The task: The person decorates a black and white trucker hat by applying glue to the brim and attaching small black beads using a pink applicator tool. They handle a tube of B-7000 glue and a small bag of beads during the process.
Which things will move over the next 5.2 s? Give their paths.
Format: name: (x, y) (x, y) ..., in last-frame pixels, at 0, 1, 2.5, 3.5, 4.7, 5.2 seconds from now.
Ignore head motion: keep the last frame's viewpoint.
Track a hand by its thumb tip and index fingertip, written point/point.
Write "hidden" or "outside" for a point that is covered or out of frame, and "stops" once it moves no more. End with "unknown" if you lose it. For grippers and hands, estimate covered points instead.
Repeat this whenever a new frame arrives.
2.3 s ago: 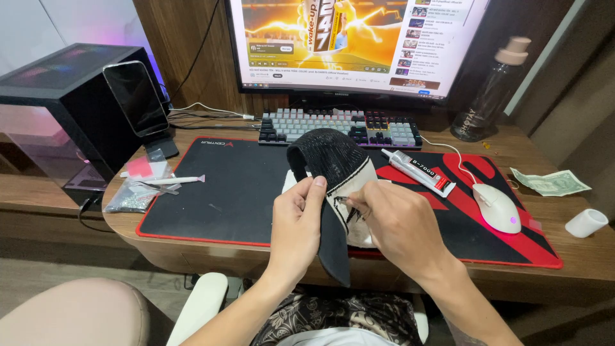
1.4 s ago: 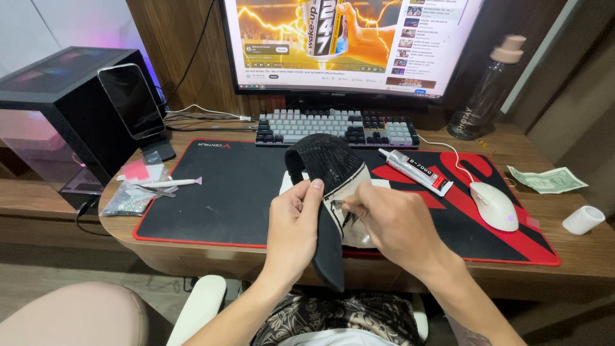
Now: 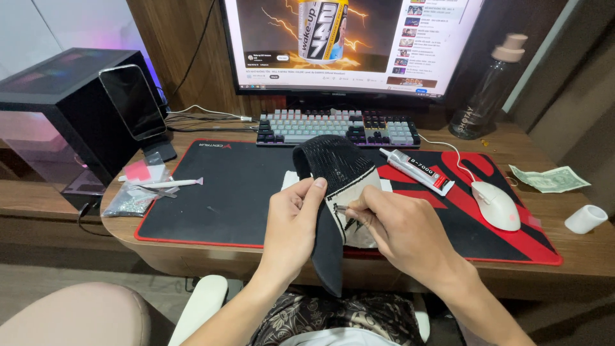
black and white trucker hat: (333, 200) (326, 188) (322, 185) (284, 167) (284, 163) (318, 184)
thin metal pick tool: (343, 208) (334, 203) (332, 198) (365, 192) (385, 211) (385, 211)
left hand: (314, 180)/(329, 197) (316, 180)/(305, 216) (313, 181)/(321, 215) (253, 159)/(267, 163) (252, 145)/(251, 180) (285, 157)/(300, 165)
right hand: (352, 210)/(360, 216) (339, 209)/(348, 219) (340, 202)/(339, 209) (369, 197)/(366, 193) (479, 200)/(488, 175) (476, 203)/(476, 186)

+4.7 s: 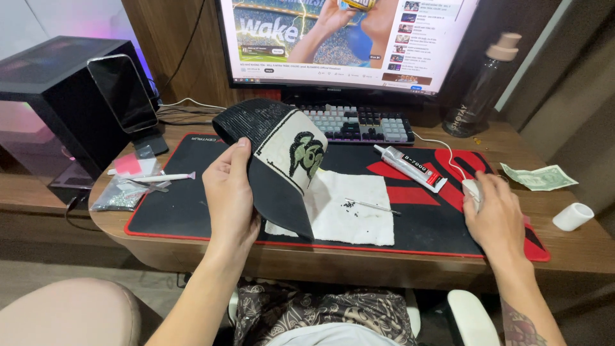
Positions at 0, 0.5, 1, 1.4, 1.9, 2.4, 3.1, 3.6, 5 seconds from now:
black and white trucker hat: (276, 159) (309, 179) (306, 178) (300, 171) (302, 173) (308, 177) (324, 183) (317, 179) (270, 154)
thin metal pick tool: (373, 207) (373, 207) (373, 207) (365, 200) (362, 188) (365, 163) (319, 191) (315, 195) hidden
left hand: (243, 139)/(242, 175) (277, 153)/(292, 160) (275, 150)/(289, 160) (268, 151)/(283, 154) (271, 151)/(286, 157) (281, 160)/(295, 166) (297, 175)/(310, 196) (301, 171)/(289, 208) (240, 148)/(255, 164)
right hand: (468, 198)/(478, 173) (466, 201)/(466, 183) (462, 195)/(471, 172) (360, 205)/(359, 201) (364, 187)/(364, 184) (380, 158)/(372, 161) (341, 194)/(339, 192) (335, 202)/(338, 199) (368, 191)/(352, 185)

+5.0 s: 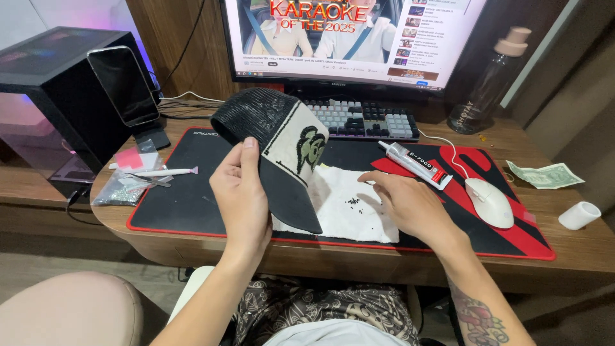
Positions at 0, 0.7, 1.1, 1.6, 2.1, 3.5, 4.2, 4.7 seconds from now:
black and white trucker hat: (276, 152) (294, 163) (298, 165) (303, 167) (307, 169) (336, 190) (333, 189) (330, 187)
left hand: (245, 145)/(260, 162) (267, 154)/(280, 170) (273, 158)/(286, 174) (273, 158)/(288, 169) (277, 158)/(292, 167) (317, 174)/(305, 211) (307, 168)/(292, 207) (305, 167)/(294, 206)
right hand: (375, 190)/(358, 183) (367, 193)/(362, 189) (363, 192)/(361, 191) (357, 196)/(359, 187) (359, 202)/(362, 200) (349, 207)/(344, 198) (367, 205)/(363, 189) (363, 203)/(344, 196)

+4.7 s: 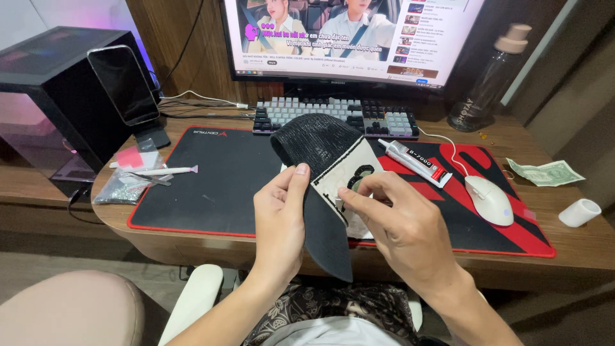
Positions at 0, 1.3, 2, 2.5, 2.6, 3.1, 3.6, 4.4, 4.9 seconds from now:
black and white trucker hat: (329, 185) (328, 185) (333, 188) (327, 187) (321, 183) (301, 170) stops
left hand: (303, 165)/(293, 204) (306, 169)/(291, 209) (320, 177)/(305, 213) (301, 164)/(313, 178) (290, 160)/(303, 170) (268, 154)/(284, 159) (263, 154)/(277, 160) (270, 157)/(284, 162) (268, 158)/(282, 163)
right hand: (361, 201)/(342, 194) (350, 197)/(347, 189) (356, 201)/(344, 206) (389, 171)/(384, 170) (407, 150)/(405, 150) (361, 190)/(363, 190) (357, 192)/(360, 190) (356, 191)/(362, 190) (365, 177)/(363, 174)

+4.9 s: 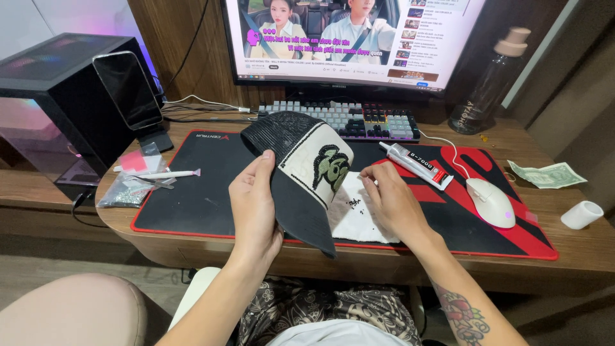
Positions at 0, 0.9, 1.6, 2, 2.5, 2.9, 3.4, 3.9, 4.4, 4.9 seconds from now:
black and white trucker hat: (301, 174) (302, 177) (303, 167) (341, 168) (342, 175) (335, 172) (332, 173) (334, 176) stops
left hand: (269, 162)/(283, 166) (271, 166)/(284, 171) (260, 157)/(278, 172) (312, 186)/(298, 227) (306, 195)/(314, 252) (310, 189)/(281, 237) (302, 192)/(299, 238) (306, 200)/(304, 241) (312, 207)/(304, 248) (310, 208)/(306, 251)
right hand: (365, 180)/(363, 177) (371, 182)/(367, 169) (348, 183)/(350, 165) (400, 173)/(381, 147) (410, 178)/(389, 145) (400, 179)/(381, 151) (400, 181)/(384, 149) (406, 181)/(391, 143) (410, 182)/(396, 140) (411, 182)/(398, 140)

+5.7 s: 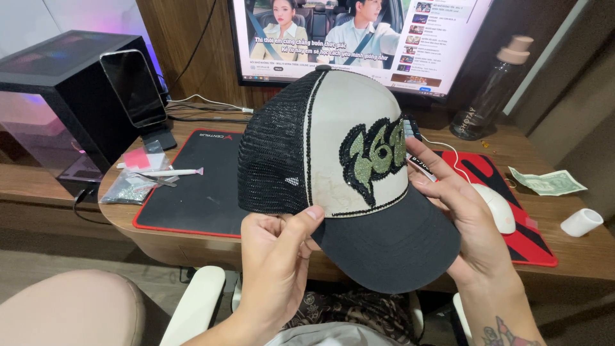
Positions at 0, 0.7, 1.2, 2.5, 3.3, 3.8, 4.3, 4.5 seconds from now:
black and white trucker hat: (342, 177) (340, 178) (343, 175) (333, 167) (331, 167) (334, 164) (342, 161) (341, 162)
left hand: (319, 209)/(295, 260) (314, 207)/(305, 251) (318, 204)/(306, 244) (301, 180)/(280, 210) (304, 176)/(290, 196) (291, 180)/(297, 194) (287, 163)/(306, 159) (287, 162)/(308, 157)
right hand: (416, 181)/(405, 139) (416, 187)/(407, 140) (416, 184)/(405, 143) (391, 182)/(384, 157) (390, 181)/(383, 156) (391, 183)/(389, 157) (397, 181)/(418, 148) (395, 181)/(423, 151)

